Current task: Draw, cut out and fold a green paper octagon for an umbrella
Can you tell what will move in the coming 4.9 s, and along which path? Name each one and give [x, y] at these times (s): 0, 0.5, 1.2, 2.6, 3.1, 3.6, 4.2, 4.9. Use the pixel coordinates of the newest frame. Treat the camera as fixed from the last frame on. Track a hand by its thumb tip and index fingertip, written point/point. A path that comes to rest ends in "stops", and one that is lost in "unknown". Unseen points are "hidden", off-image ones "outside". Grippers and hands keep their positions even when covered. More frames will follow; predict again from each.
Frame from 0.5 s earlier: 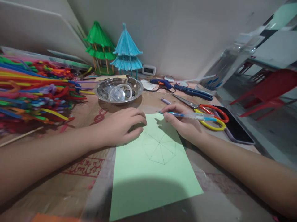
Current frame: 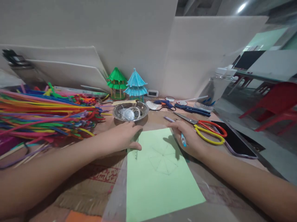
blue pen: [183, 139] [174, 133] [180, 132] [91, 133] stops
steel bowl: [131, 112] [131, 112] [131, 112] [129, 111] [132, 114] [122, 106] [106, 102] [109, 111]
tan paper piece: [123, 102] [123, 102] [123, 102] [125, 102] [131, 102] [120, 102] [104, 102] [108, 104]
left hand: [139, 148]/[141, 130] [125, 150]/[137, 140] [126, 155]/[131, 140] [114, 105]/[118, 102] [125, 109]/[127, 104] unknown
right hand: [171, 129]/[166, 127] [167, 135]/[171, 136] [174, 134]/[168, 130] [128, 126]/[128, 123] [144, 121]/[140, 122] [128, 115]/[127, 116] [148, 113]/[143, 114] [199, 129]/[192, 120]

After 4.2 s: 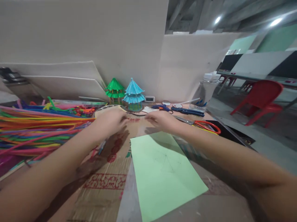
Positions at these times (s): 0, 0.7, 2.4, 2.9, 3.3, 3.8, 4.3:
light green paper sheet: [163, 171] [166, 170] hidden [154, 157] [156, 158] [171, 147] [186, 151]
steel bowl: [108, 111] [110, 120] stops
red and yellow scissors: [200, 125] [194, 127] [199, 135] [199, 135] [201, 135] [215, 129] [227, 135]
left hand: [127, 121]/[125, 122] [145, 148]/[146, 136] unknown
right hand: [148, 119]/[144, 120] [196, 129]/[189, 121] [198, 135]/[198, 127] [198, 135]/[198, 128] [200, 135]/[199, 128] [200, 127]/[197, 121] [202, 138]/[194, 123]

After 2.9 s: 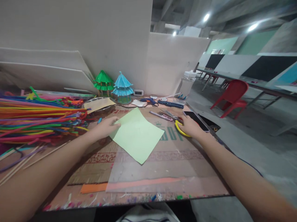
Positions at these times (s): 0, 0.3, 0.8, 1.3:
light green paper sheet: [137, 135] [138, 136] [148, 125] [154, 124]
red and yellow scissors: [178, 123] [179, 123] [184, 116] [189, 118]
left hand: [121, 124]/[121, 125] [119, 126]/[119, 126] [126, 120]/[128, 115] [134, 126]/[134, 118]
right hand: [177, 123]/[178, 117] [178, 123]/[179, 118] [174, 114]/[174, 110] [173, 121]/[170, 111]

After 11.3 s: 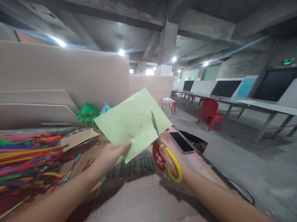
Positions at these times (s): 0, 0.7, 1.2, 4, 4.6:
light green paper sheet: [134, 123] [133, 122] hidden [129, 120] [128, 120]
red and yellow scissors: [161, 148] [162, 148] [161, 148] [157, 153] hidden
right hand: [159, 143]/[157, 150] [159, 144]/[157, 151] [159, 143]/[156, 150] [155, 152]/[148, 152] unknown

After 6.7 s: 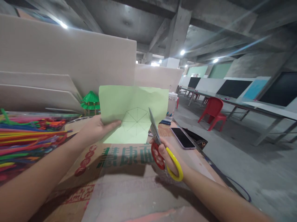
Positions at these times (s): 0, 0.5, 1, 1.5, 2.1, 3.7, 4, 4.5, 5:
light green paper sheet: [133, 113] [133, 113] [133, 114] [133, 115] [133, 115] [132, 118] stops
left hand: [122, 122]/[121, 120] [121, 122]/[121, 122] [121, 123]/[120, 122] [121, 123]/[120, 122] [121, 122]/[119, 123] [115, 116]/[113, 121] [116, 116]/[112, 122] [114, 116]/[113, 121] [116, 117]/[115, 120]
right hand: [159, 144]/[153, 146] [158, 144]/[152, 146] [157, 144]/[152, 144] [158, 143]/[151, 145] [157, 144]/[152, 145] [156, 152]/[148, 150] stops

